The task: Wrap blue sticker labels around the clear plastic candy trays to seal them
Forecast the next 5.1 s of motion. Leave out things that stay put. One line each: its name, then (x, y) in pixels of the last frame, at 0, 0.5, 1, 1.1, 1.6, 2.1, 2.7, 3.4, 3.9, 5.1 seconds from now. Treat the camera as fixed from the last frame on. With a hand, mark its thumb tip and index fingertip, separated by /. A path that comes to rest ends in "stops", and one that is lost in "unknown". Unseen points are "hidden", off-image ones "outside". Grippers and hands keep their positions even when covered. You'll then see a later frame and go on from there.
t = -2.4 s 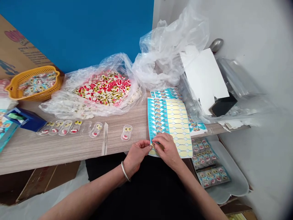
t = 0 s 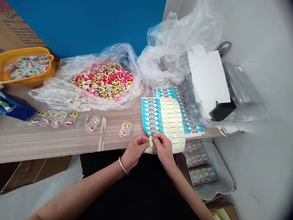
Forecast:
clear plastic candy tray: (125, 129) (125, 129) (125, 129) (125, 129) (125, 129) (125, 130) (121, 136) (108, 153) (106, 139) (125, 130)
blue sticker label: (154, 137) (159, 139) (151, 132) (147, 130) (124, 135) (124, 129) (120, 136) (105, 152) (103, 138) (122, 131)
left hand: (152, 143)/(150, 142) (150, 144)/(154, 145) (145, 130)/(152, 131) (141, 130)/(143, 131) (121, 132)/(121, 136) (121, 126)/(118, 125) (116, 133)/(114, 129) (107, 149)/(109, 152) (103, 137)/(106, 142) (113, 130)/(113, 133)
right hand: (154, 137)/(153, 139) (161, 133)/(161, 135) (150, 139)/(146, 137) (142, 140)/(137, 137) (131, 134)/(130, 132) (130, 127)/(130, 125) (125, 133)/(125, 131) (110, 148)/(111, 142) (114, 133)/(118, 137) (126, 128)/(125, 131)

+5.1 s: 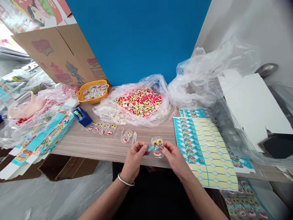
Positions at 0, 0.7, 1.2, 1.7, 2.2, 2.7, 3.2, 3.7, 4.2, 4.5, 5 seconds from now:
clear plastic candy tray: (157, 147) (147, 145) hidden hidden hidden hidden hidden hidden hidden hidden hidden
clear plastic candy tray: (127, 137) (127, 137) (127, 137) (127, 137) (136, 146) (154, 151) (156, 151) (154, 148) (152, 147) (150, 141) (150, 139)
blue sticker label: (155, 148) (148, 146) hidden hidden hidden hidden hidden hidden hidden hidden hidden
left hand: (149, 145)/(147, 148) (144, 139)/(146, 142) (103, 91)/(103, 94) (126, 141)/(123, 135) (136, 152)/(132, 144) (155, 156)/(152, 148) (160, 161)/(156, 147) (155, 156)/(153, 141) (151, 154)/(153, 143) (149, 147)/(151, 140) (154, 149)/(153, 140)
right hand: (160, 146)/(157, 148) (150, 148)/(149, 148) (168, 145)/(166, 144) (144, 144)/(140, 139) (139, 148)/(133, 143) (159, 154)/(151, 140) (180, 159)/(177, 146) (157, 154)/(155, 143) (151, 150)/(151, 141) (149, 144)/(149, 135) (159, 142)/(158, 132)

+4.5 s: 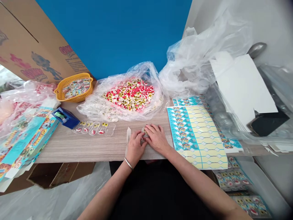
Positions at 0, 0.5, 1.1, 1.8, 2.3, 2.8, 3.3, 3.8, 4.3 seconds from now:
blue and yellow sticker sheet: (196, 136) (196, 136) (198, 136) (194, 133) (192, 133) (192, 134) (189, 135) (193, 141) (193, 141)
blue sticker label: hidden hidden (192, 150) (184, 146) (183, 145) (183, 146) (184, 143) (175, 138) (146, 141)
left hand: (145, 141)/(146, 134) (150, 143)/(148, 134) (187, 154)/(183, 152) (182, 149)/(179, 147) (181, 148)/(180, 147) (182, 148)/(180, 148) (176, 152)/(183, 150) (169, 138)/(174, 139) (144, 141)/(142, 143)
right hand: (144, 138)/(144, 129) (154, 135)/(152, 125) (193, 143)/(191, 137) (181, 147)/(178, 145) (183, 144)/(181, 145) (182, 146)/(180, 148) (187, 140)/(186, 144) (174, 147)/(171, 143) (151, 140)/(150, 131)

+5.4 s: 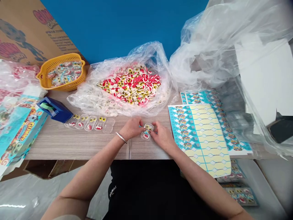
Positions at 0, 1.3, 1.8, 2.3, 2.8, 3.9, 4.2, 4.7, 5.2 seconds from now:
blue and yellow sticker sheet: (198, 139) (198, 139) (198, 139) (198, 139) (198, 139) (204, 143) (203, 139) (207, 144) (204, 144)
clear plastic candy tray: (147, 131) (135, 157) (153, 152) (158, 143) (152, 148) hidden hidden hidden hidden
blue sticker label: (147, 132) (134, 156) (150, 151) (157, 145) (152, 149) hidden hidden hidden hidden
blue sticker label: hidden hidden hidden hidden hidden hidden (191, 144) (189, 147) (183, 145)
left hand: (144, 128)/(142, 126) (133, 156)/(132, 156) (153, 153)/(152, 151) (151, 146)/(148, 144) (152, 146)/(150, 141) (115, 93)/(114, 91) (182, 143)/(178, 136) (186, 151)/(179, 148) (182, 150)/(179, 146)
right hand: (151, 131)/(152, 125) (144, 153)/(147, 155) (152, 150)/(154, 150) (160, 142)/(159, 142) (154, 147)/(153, 146) (205, 137)/(206, 130) (201, 133)/(205, 128) (186, 149)/(181, 147) (182, 147)/(178, 147)

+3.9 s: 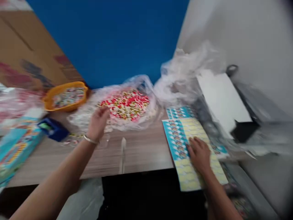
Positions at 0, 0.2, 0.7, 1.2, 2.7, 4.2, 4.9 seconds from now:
blue and yellow sticker sheet: (191, 152) (190, 148) (188, 150) (186, 150) (179, 147) stops
empty clear plastic tray lid: (106, 141) (106, 141) (106, 141) (106, 141) (106, 141) (106, 141) (151, 156)
blue sticker label: hidden (179, 152) (176, 155) (172, 154) (188, 145) (152, 165) (139, 169)
left hand: (114, 112)/(113, 110) (170, 152)/(168, 147) (174, 158)/(169, 157) (171, 159)/(169, 155) (89, 137)/(76, 134) (153, 158)/(151, 159) (138, 161)/(137, 160)
right hand: (191, 146)/(191, 140) (187, 143)/(191, 138) (174, 157)/(170, 155) (170, 155)/(167, 156) (185, 140)/(181, 143) (154, 150)/(151, 153) (155, 148)/(154, 149)

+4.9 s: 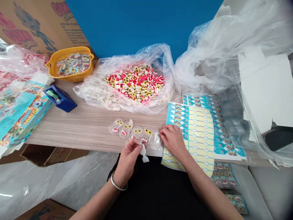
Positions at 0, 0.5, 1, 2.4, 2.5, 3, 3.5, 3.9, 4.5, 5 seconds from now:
empty clear plastic tray lid: (156, 141) (155, 143) (147, 136) hidden hidden hidden hidden hidden hidden hidden
blue sticker label: (144, 153) (149, 161) (141, 154) (149, 146) (148, 147) (144, 158) (158, 152) (153, 137) (149, 142) (149, 139)
left hand: (143, 145)/(142, 143) (151, 154)/(150, 152) (140, 147)/(140, 143) (145, 150)/(147, 149) (145, 149)/(147, 149) (148, 148)/(146, 148) (150, 150)/(155, 148) (152, 154)/(148, 138) (145, 140)/(144, 140) (146, 137)/(146, 138)
right hand: (162, 134)/(161, 135) (161, 140)/(160, 140) (153, 129)/(150, 130) (151, 134)/(150, 131) (152, 134)/(150, 132) (151, 142)/(150, 134) (157, 143)/(155, 151) (159, 142)/(159, 146) (156, 142)/(155, 140) (156, 139)/(154, 134)

